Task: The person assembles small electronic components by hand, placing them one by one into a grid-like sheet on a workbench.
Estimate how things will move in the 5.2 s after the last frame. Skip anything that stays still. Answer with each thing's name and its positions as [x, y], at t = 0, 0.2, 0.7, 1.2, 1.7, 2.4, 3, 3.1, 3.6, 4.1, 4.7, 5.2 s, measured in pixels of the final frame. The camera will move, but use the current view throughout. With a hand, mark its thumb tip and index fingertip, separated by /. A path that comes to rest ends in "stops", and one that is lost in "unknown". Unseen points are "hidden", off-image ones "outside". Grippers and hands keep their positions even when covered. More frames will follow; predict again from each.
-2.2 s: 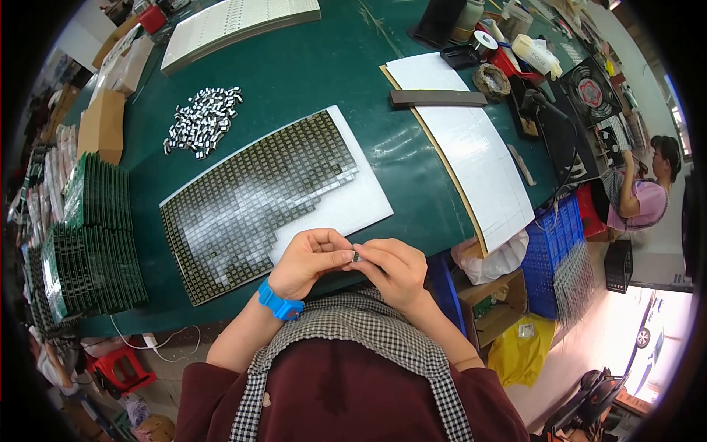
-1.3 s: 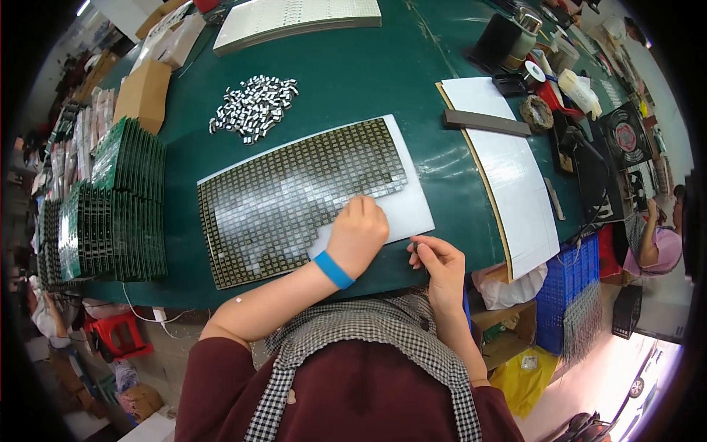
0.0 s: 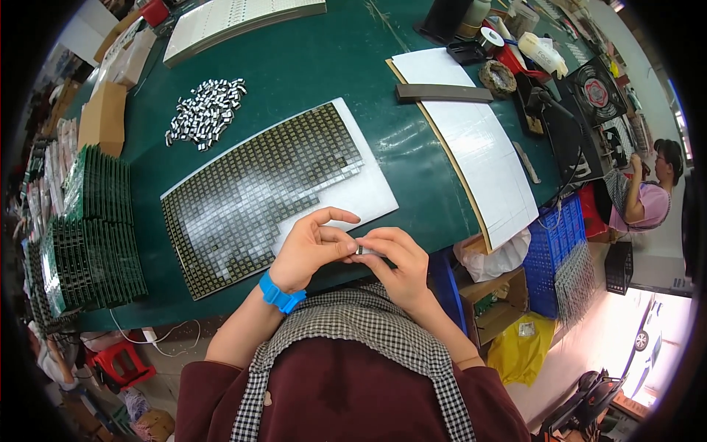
black foam strip with white backing: [368, 251] [359, 255] [374, 253] [387, 252] [375, 257] [374, 268] [385, 250] [385, 248] [375, 239] [370, 246] [370, 252] [364, 244]
small electronic component: [359, 250] [354, 253] [255, 142] hidden hidden hidden hidden hidden hidden hidden hidden hidden
small electronic component: hidden hidden hidden hidden [356, 253] [357, 263] [306, 148] [298, 131] [270, 64] stops
small electronic component: hidden hidden hidden hidden hidden hidden hidden hidden hidden [348, 241] [227, 169] [161, 127]
left hand: [351, 242]/[356, 219] [350, 254]/[353, 223] [283, 180]/[282, 171] [310, 207]/[310, 200] [347, 248]/[356, 243] [348, 256]/[351, 257] [228, 160]/[220, 143] [292, 193]/[286, 167] [304, 215]/[307, 204] [340, 243]/[348, 236] [275, 191]/[274, 174] [297, 216]/[303, 203]
right hand: [360, 254]/[362, 239] [355, 256]/[358, 245] [373, 237]/[363, 233] [388, 226]/[365, 231] [355, 260]/[366, 245] [351, 268]/[361, 251] [385, 228]/[370, 234] [386, 227]/[369, 231] [375, 243]/[370, 230] [362, 250]/[364, 238] stops

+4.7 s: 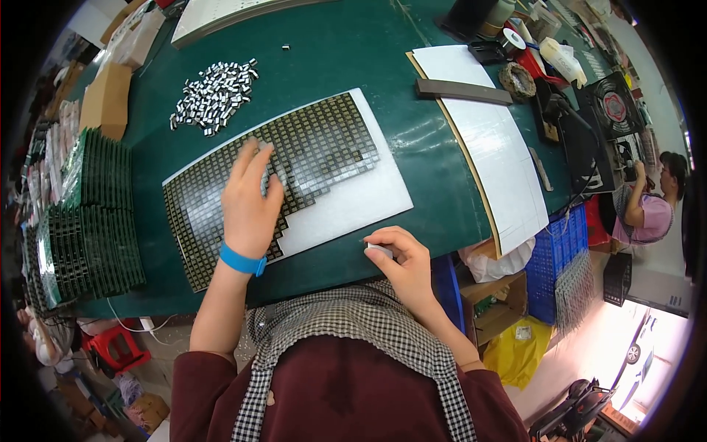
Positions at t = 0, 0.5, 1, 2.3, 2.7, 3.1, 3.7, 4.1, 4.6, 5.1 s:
small electronic component: [239, 161] [164, 110] stops
small electronic component: hidden hidden [358, 251] [363, 258] [360, 253] [364, 253] [287, 192] [244, 156] stops
small electronic component: hidden hidden hidden hidden hidden hidden hidden hidden [352, 236] [360, 248]
left hand: [283, 182]/[283, 164] [305, 210]/[313, 196] [351, 253]/[361, 243] [355, 254]/[360, 251] [352, 249]/[357, 247] [354, 249]/[359, 247] [257, 158]/[252, 147] [322, 207]/[324, 194] [342, 237]/[351, 227] [347, 251]/[356, 243]
right hand: [368, 250]/[367, 240] [371, 248]/[373, 237] [366, 255]/[371, 244] [366, 262]/[368, 251] [368, 256]/[370, 247] [369, 258]/[372, 246] [384, 242]/[387, 248] [384, 241]/[379, 239] [374, 253]/[373, 237] [369, 255]/[369, 240]

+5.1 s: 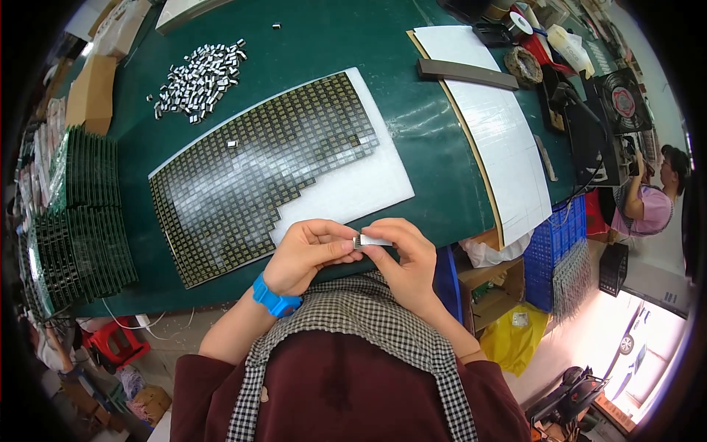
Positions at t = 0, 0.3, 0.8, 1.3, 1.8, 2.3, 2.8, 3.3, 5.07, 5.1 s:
white foam sheet with grid of small components: [277, 175] [277, 175] [277, 175] [277, 175] [272, 175] [274, 173] [288, 219] stops
black foam strip with white backing: [377, 241] [374, 243] [373, 247] [369, 256] hidden hidden hidden hidden [350, 263] [350, 264]
small electronic component: [358, 240] [356, 242] [355, 246] [351, 257] hidden hidden hidden hidden hidden hidden
small electronic component: hidden hidden hidden hidden hidden hidden hidden [332, 237] [339, 259] [338, 259]
left hand: [344, 242]/[354, 234] [345, 241]/[354, 233] [346, 246]/[353, 239] [344, 256]/[352, 247] [231, 136]/[233, 112] [190, 226]/[166, 209] [252, 260]/[236, 232] [327, 244]/[331, 234] [334, 260]/[337, 246] [332, 261]/[335, 247]
right hand: [367, 246]/[368, 231] [363, 249]/[367, 235] [364, 252]/[365, 239] [362, 263]/[359, 250] [408, 188]/[409, 178] [408, 180]/[407, 172] [429, 243]/[432, 231] [376, 244]/[374, 234] [345, 264]/[342, 251] [345, 266]/[342, 253]

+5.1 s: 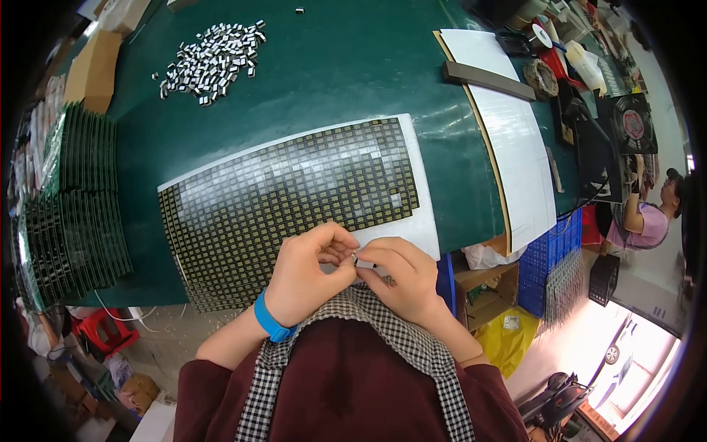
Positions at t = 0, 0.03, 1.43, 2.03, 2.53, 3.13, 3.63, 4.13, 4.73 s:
black foam strip with white backing: [367, 264] [366, 265] [377, 270] [367, 281] [365, 274] [373, 271] [365, 278] [364, 284] hidden
small electronic component: hidden hidden [353, 259] [359, 280] [268, 158] hidden hidden hidden hidden
left hand: [350, 260]/[353, 245] [347, 261]/[351, 246] [345, 263]/[345, 247] [352, 278]/[356, 272] [287, 209]/[285, 182] [322, 262]/[328, 249] [348, 273]/[355, 265] [350, 279]/[357, 269] [329, 253]/[332, 237]
right hand: [361, 265]/[361, 252] [360, 267]/[360, 253] [364, 277]/[380, 260] [353, 289]/[369, 274] [351, 285]/[367, 268] [360, 276]/[378, 265] [350, 286]/[369, 271] [349, 285]/[356, 276] [378, 252]/[377, 249]

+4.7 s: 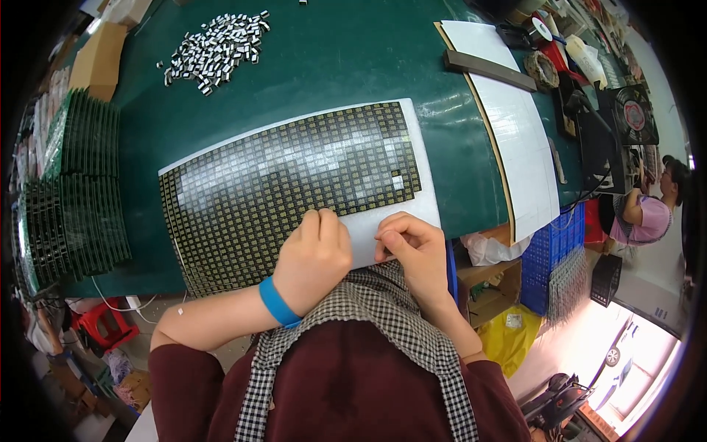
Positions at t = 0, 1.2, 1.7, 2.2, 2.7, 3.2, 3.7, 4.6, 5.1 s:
small electronic component: hidden hidden hidden hidden hidden hidden hidden [356, 253] [319, 213]
left hand: [329, 237]/[333, 221] [347, 255]/[364, 250] [348, 250]/[357, 239] [352, 239]/[358, 233] [358, 243]/[359, 231] [269, 170]/[270, 154] [319, 246]/[321, 229] [349, 251]/[352, 243] [312, 221]/[317, 206]
right hand: [379, 236]/[379, 232] [375, 256]/[375, 243] [369, 261]/[371, 245] [368, 260]/[373, 243] [366, 257]/[370, 246] [367, 256]/[370, 236] [371, 250]/[376, 233] [367, 258]/[371, 235] [362, 253]/[366, 233]

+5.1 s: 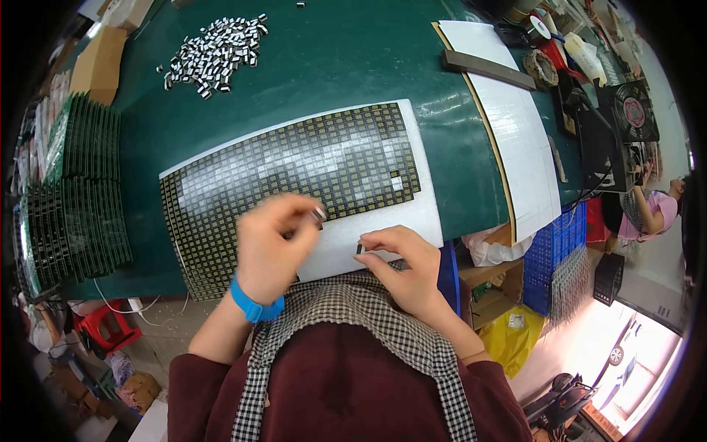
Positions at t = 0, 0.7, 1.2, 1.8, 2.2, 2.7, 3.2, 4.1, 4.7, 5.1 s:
left hand: [311, 222]/[316, 208] [315, 236]/[330, 211] [348, 247]/[345, 217] [350, 250]/[348, 222] [191, 128]/[190, 89] [523, 207]/[547, 194] unknown
right hand: [362, 254]/[365, 234] [361, 251]/[369, 224] [360, 257]/[371, 235] [357, 257]/[361, 238] [528, 242]/[517, 234] [554, 202]/[536, 201] [545, 207]/[537, 190] [547, 204]/[534, 194] [542, 199]/[532, 191] [547, 204]/[539, 199]

